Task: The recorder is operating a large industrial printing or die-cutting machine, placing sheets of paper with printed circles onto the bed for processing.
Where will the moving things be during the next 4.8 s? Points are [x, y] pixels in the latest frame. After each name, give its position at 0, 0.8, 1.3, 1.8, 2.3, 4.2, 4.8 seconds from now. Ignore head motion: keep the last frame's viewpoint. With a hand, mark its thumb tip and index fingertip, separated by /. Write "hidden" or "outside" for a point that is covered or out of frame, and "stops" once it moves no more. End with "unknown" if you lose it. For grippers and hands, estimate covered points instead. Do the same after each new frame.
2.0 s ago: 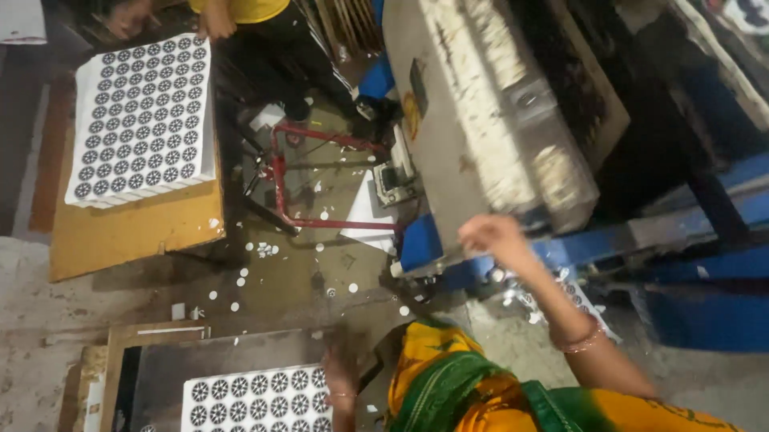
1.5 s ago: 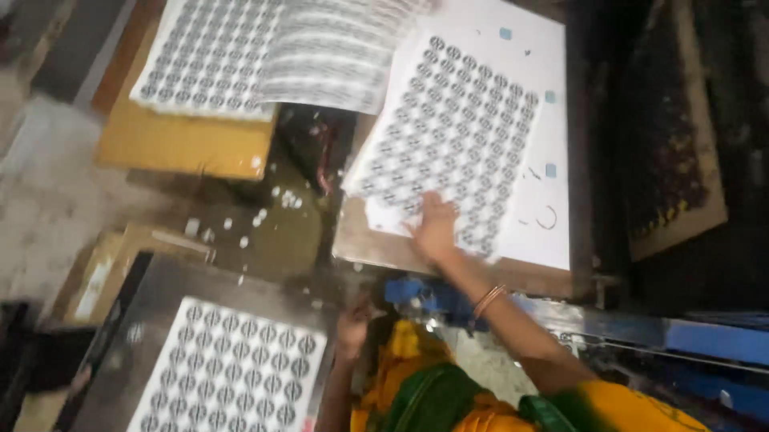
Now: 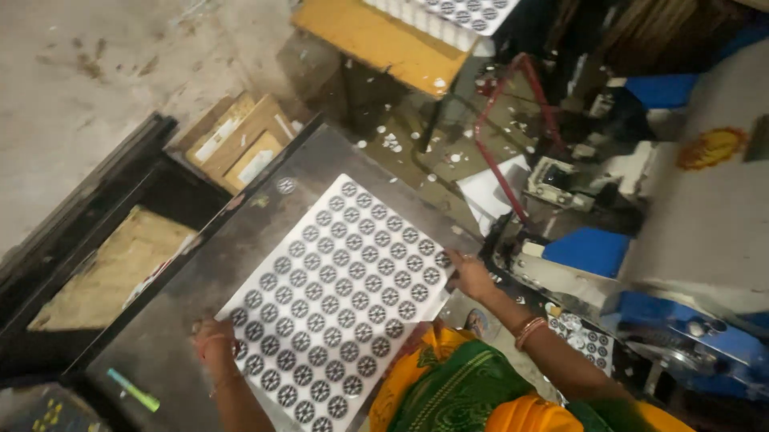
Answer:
white sheet printed with black circles: [330, 306] [361, 238] [361, 238] hidden hidden hidden hidden
white sheet printed with black circles: hidden [735, 120] [491, 175] [318, 301] [329, 299] hidden hidden
left hand: [237, 352]/[227, 331] [454, 241]/[449, 222] [428, 248]/[410, 220] [239, 356]/[232, 367] [214, 339]/[211, 327] unknown
right hand: [452, 285]/[448, 252] [737, 159]/[732, 159] [480, 237]/[476, 213] [410, 287]/[402, 264] [434, 274]/[429, 241] [482, 338]/[487, 328] [499, 290]/[498, 285]

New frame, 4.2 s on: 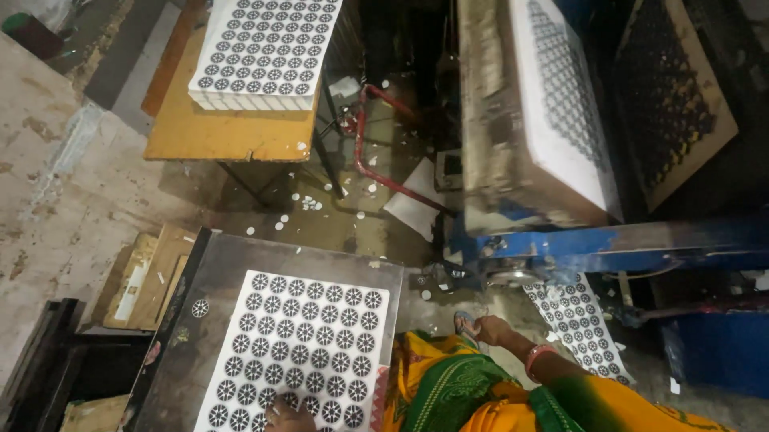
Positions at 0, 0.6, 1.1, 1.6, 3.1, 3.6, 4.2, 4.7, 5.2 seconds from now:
white sheet printed with black circles: [565, 84] hidden hidden [526, 43] [306, 373] [313, 292] [313, 292] hidden hidden
white sheet printed with black circles: [267, 36] [267, 36] [267, 36] [267, 36] hidden hidden [479, 98] [296, 315] [302, 375]
right hand: [475, 340]/[475, 328] [462, 291]/[460, 287] [547, 152]/[534, 160] [481, 124]/[498, 106] [408, 293]/[389, 265] [526, 160]/[519, 166] [436, 184]/[438, 155] [369, 292]/[356, 281] [406, 290]/[380, 257]

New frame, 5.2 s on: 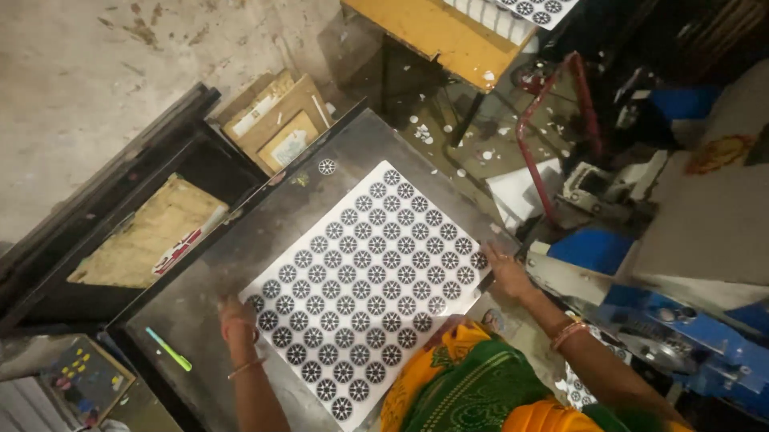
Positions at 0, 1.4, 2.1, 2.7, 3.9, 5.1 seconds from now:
white sheet printed with black circles: [364, 292] [425, 227] hidden hidden hidden hidden
white sheet printed with black circles: hidden outside [370, 260] [367, 284] [428, 232] hidden
white sheet printed with black circles: outside outside outside hidden outside [374, 282]
left hand: [250, 306]/[234, 297] [551, 226]/[557, 220] [292, 304]/[282, 311] [252, 293]/[250, 292] [570, 228]/[568, 219] [266, 305]/[260, 297]
right hand: [485, 285]/[483, 240] [686, 185]/[706, 180] [465, 275]/[457, 260] [494, 271]/[488, 241] [686, 187]/[717, 183] [494, 283]/[489, 238]

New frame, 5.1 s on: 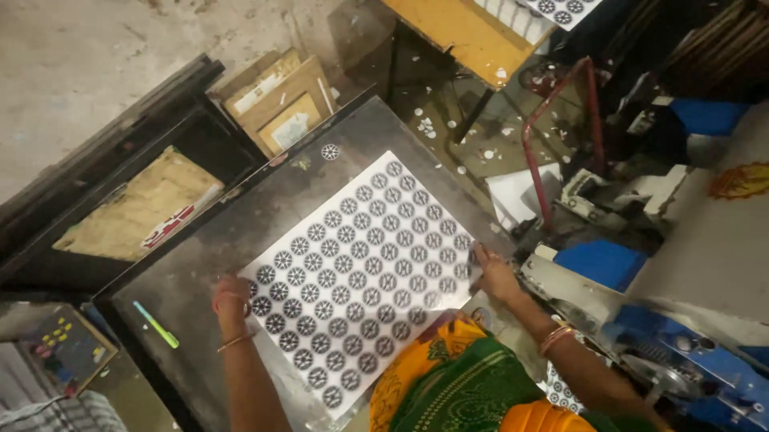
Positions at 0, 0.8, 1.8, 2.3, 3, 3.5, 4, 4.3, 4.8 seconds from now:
white sheet printed with black circles: [358, 280] [380, 232] [380, 232] hidden hidden hidden hidden hidden hidden
white sheet printed with black circles: hidden hidden [500, 222] [365, 273] [374, 262] [397, 270] [397, 270] [397, 270] hidden
white sheet printed with black circles: outside outside outside outside outside outside [566, 192] [421, 234] [372, 279]
left hand: [248, 295]/[242, 286] [443, 238]/[437, 220] [362, 252]/[355, 257] [252, 290]/[233, 283] [318, 240]/[308, 237] [514, 240]/[511, 224] [494, 214]/[489, 216] [330, 262]/[325, 262] [252, 282]/[234, 275]
right hand: [477, 288]/[476, 243] outside [527, 258]/[514, 240] [467, 284]/[471, 239] [529, 273]/[532, 250] outside [552, 247]/[552, 221] [507, 256]/[498, 237] [487, 283]/[488, 237]

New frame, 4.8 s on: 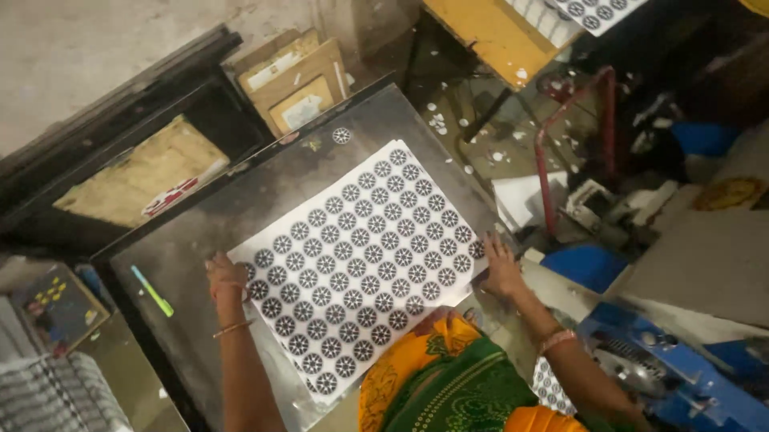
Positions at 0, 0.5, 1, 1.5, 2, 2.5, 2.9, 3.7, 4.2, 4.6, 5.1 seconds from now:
white sheet printed with black circles: [358, 268] [362, 267] [551, 203] [551, 203] hidden hidden hidden hidden hidden hidden hidden
white sheet printed with black circles: hidden hidden hidden outside [401, 228] [356, 258] [362, 257] [450, 229] stops
left hand: [236, 263]/[218, 255] [271, 244]/[256, 240] [464, 229]/[465, 214] [565, 220]/[554, 211] [293, 254]/[281, 256] [238, 258]/[222, 253] [262, 232]/[246, 226] [546, 241]/[558, 232] [481, 258]/[472, 254] [493, 243]/[482, 252] [510, 248]/[507, 217]
right hand: [475, 280]/[479, 232] [485, 278]/[495, 245] outside [595, 217]/[625, 193] [475, 253]/[469, 239] [476, 269]/[477, 224] [474, 260]/[480, 230] [581, 221]/[567, 205] [528, 251]/[501, 261] [524, 228]/[495, 244] [537, 254]/[516, 234]

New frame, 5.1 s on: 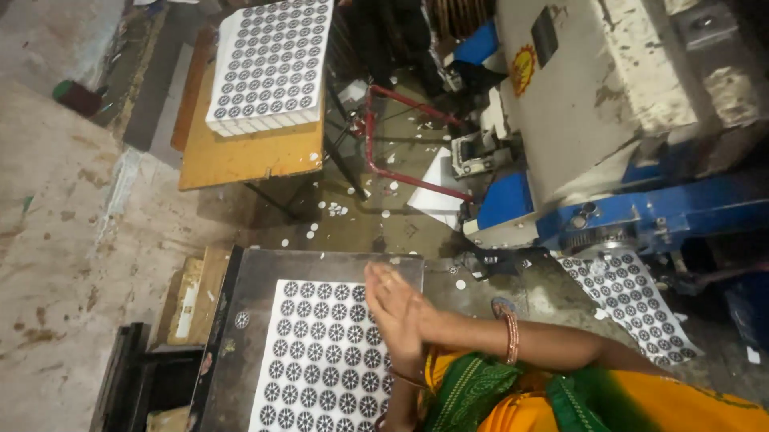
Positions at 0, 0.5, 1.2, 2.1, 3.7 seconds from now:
white sheet printed with black circles: hidden hidden [533, 37] [347, 399] [338, 324]
white sheet printed with black circles: [270, 60] [270, 60] [270, 60] hidden [509, 50]
left hand: [403, 304]/[380, 289] [395, 247]/[411, 269] [435, 236]/[438, 232] outside [425, 254]/[413, 247]
right hand: [384, 325]/[365, 325] [426, 284]/[418, 279] [515, 102]/[518, 94] [403, 338]/[385, 323] [485, 122]/[498, 104]

